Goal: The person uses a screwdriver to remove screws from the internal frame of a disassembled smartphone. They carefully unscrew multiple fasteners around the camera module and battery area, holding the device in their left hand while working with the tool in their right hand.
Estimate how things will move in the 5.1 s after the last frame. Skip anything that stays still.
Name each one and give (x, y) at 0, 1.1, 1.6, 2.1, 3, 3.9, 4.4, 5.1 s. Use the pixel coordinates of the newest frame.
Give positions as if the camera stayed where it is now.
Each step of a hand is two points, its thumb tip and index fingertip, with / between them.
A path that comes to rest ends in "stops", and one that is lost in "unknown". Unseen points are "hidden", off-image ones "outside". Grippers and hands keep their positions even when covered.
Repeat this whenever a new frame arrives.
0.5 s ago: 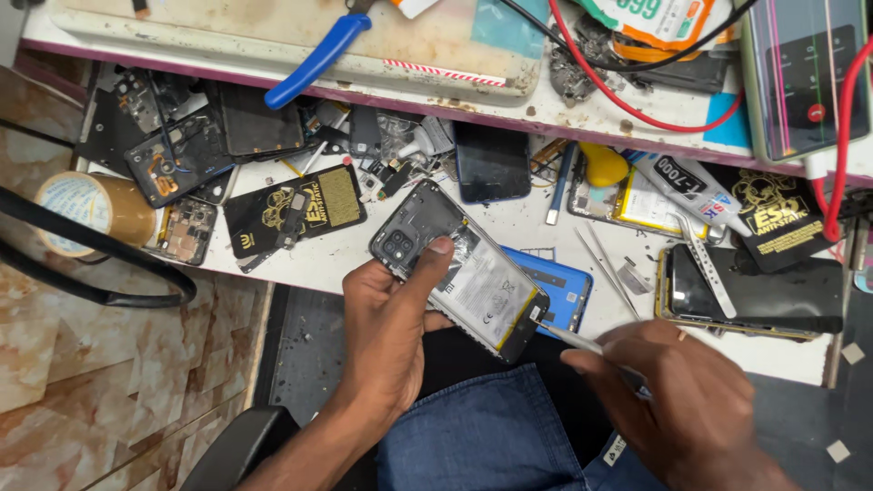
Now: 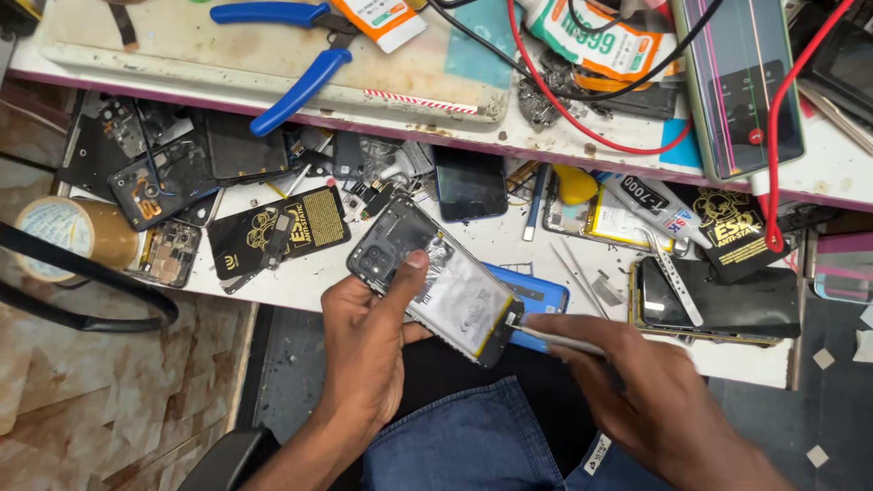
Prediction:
opened smartphone with exposed silver battery: (435, 280) (467, 334) (452, 306) (436, 299) (373, 268) (399, 274) (416, 286) (422, 289)
silver precision screwdriver with red cap: (573, 344) (593, 356) (607, 400) (618, 316) (569, 304) (570, 296) (585, 320) (541, 342)
left hand: (416, 262)/(432, 264) (434, 278)/(458, 279) (486, 339)/(499, 324) (468, 333)/(482, 309) (408, 269)/(431, 268) (423, 277)/(448, 276) (438, 288)/(464, 283) (444, 292)/(472, 292)
right hand: (554, 363)/(574, 330) (570, 341)/(566, 332) (570, 317)/(548, 329) (639, 268)/(626, 259) (566, 298)/(594, 296) (582, 288)/(599, 286) (598, 308)/(612, 302) (556, 328)/(569, 322)

